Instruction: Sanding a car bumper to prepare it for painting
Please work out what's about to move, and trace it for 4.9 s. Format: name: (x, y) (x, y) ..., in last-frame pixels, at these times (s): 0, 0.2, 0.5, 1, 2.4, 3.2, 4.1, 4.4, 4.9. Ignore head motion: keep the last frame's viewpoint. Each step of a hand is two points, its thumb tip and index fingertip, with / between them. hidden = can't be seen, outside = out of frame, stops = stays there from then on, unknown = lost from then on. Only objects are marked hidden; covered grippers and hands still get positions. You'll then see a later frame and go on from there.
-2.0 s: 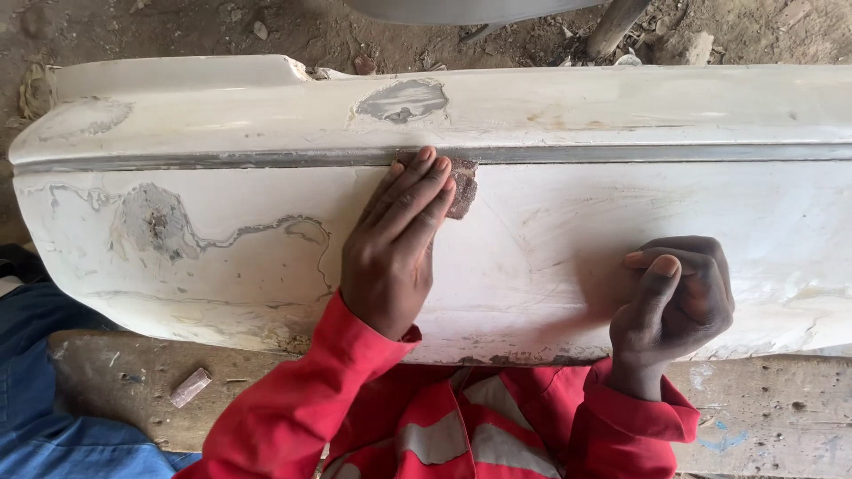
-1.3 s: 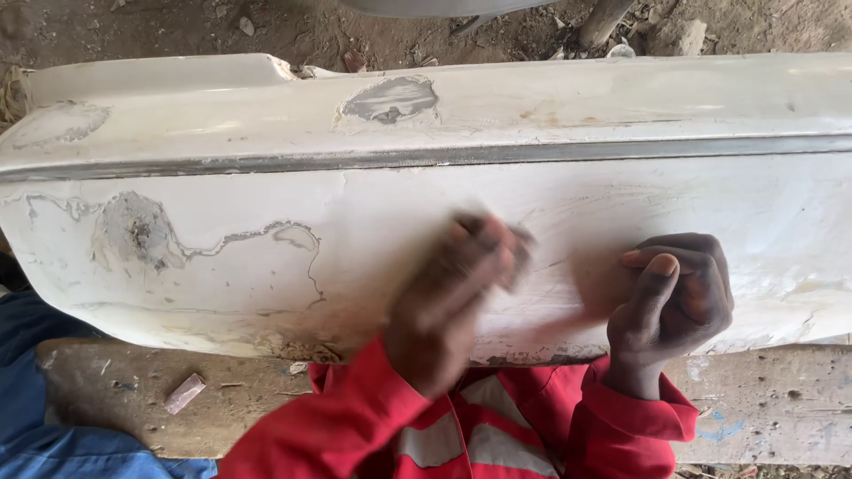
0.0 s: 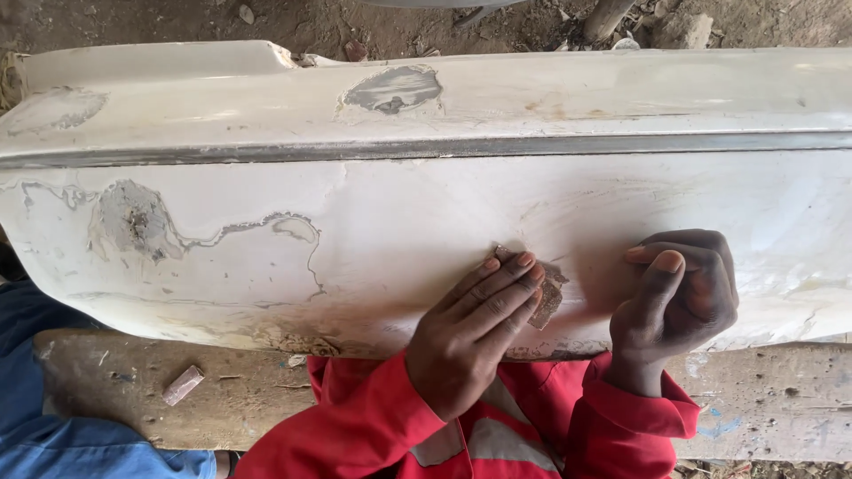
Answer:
worn brown sandpaper piece: (541, 289) (462, 197) (510, 276) (479, 234) (541, 259) (462, 181) (593, 256) (489, 176) (524, 192)
left hand: (516, 307)/(542, 287) (448, 225)/(469, 204) (484, 296)/(506, 270) (463, 265)/(473, 230) (520, 267)/(540, 263) (451, 211)/(471, 185) (573, 271)/(587, 256) (484, 202)/(498, 183) (509, 215)/(524, 197)

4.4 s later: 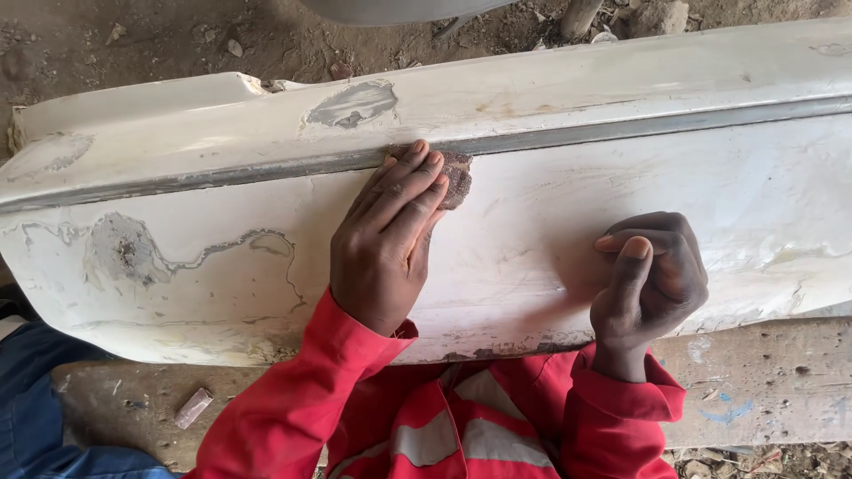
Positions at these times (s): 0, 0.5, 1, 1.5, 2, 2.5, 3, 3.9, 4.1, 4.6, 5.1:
worn brown sandpaper piece: (449, 177) (484, 189) (547, 236) (581, 284) (485, 238) (396, 195) (386, 209) (526, 255) (466, 218) (517, 249) (551, 243)
left hand: (447, 202)/(457, 183) (472, 212)/(484, 194) (532, 253)/(540, 237) (571, 301)/(581, 284) (479, 270)/(497, 246) (400, 220)/(398, 195) (391, 237)/(388, 212) (496, 272)/(513, 253) (453, 246)/(460, 229) (499, 265)/(510, 249) (528, 266)/(550, 251)
right hand: (645, 240)/(605, 250) (649, 241)/(608, 251) (678, 247)/(628, 252) (710, 252)/(680, 220) (699, 251)/(677, 222) (682, 241)/(666, 215) (682, 243)/(664, 219) (670, 242)/(656, 216) (671, 244)/(656, 219) (666, 241)/(652, 217) (661, 241)/(650, 218)

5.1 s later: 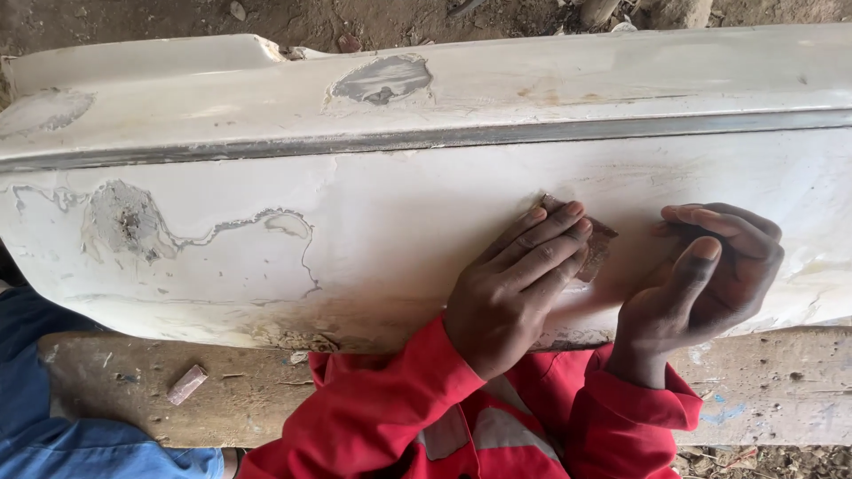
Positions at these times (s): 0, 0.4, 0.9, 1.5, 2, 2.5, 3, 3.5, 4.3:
worn brown sandpaper piece: (590, 239) (493, 172) (435, 193) (488, 225) (568, 242) (429, 264) (522, 269) (557, 199) (545, 193)
left hand: (563, 263)/(587, 248) (490, 202)/(502, 177) (427, 224)/(437, 199) (473, 253)/(485, 232) (540, 261)/(559, 242) (427, 290)/(434, 264) (500, 293)/(522, 274) (528, 224)/(553, 203) (516, 222)/(542, 198)
right hand: (718, 245)/(699, 220) (718, 244)/(696, 219) (719, 247)/(697, 220) (713, 248)/(694, 222) (714, 247)/(695, 220) (710, 248)/(694, 226) (709, 243)/(690, 222) (699, 246)/(680, 224) (689, 248)/(675, 224)

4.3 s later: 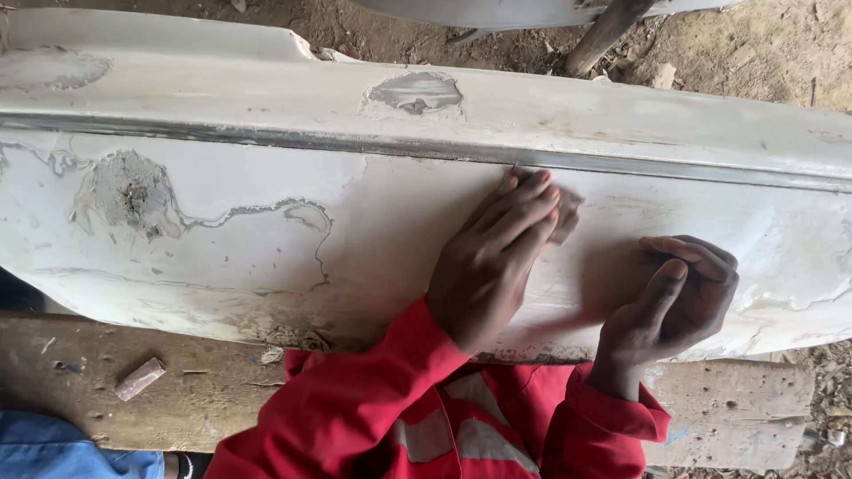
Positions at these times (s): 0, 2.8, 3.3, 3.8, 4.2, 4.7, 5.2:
worn brown sandpaper piece: (560, 209) hidden (508, 284) (529, 214) (495, 310) (522, 270) (549, 245)

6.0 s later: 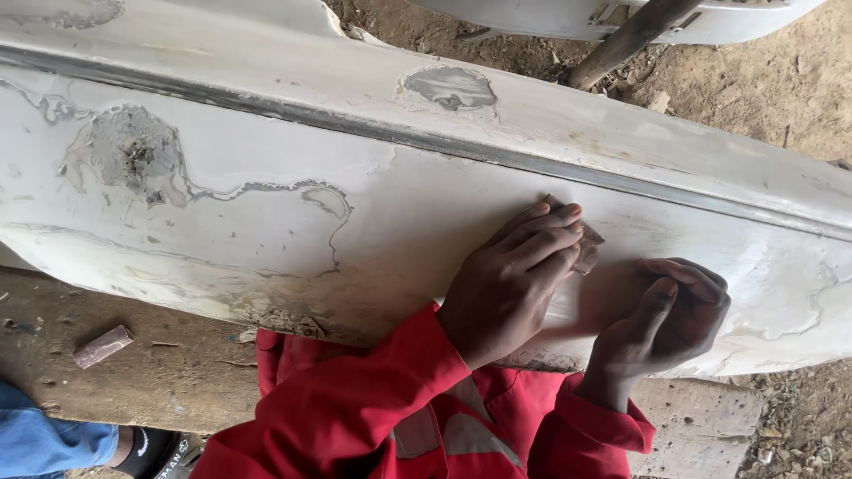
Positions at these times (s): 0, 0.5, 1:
worn brown sandpaper piece: (582, 243) (520, 260) (478, 262)
left hand: (550, 257)/(580, 245) (502, 276)/(523, 259) (466, 282)/(483, 259)

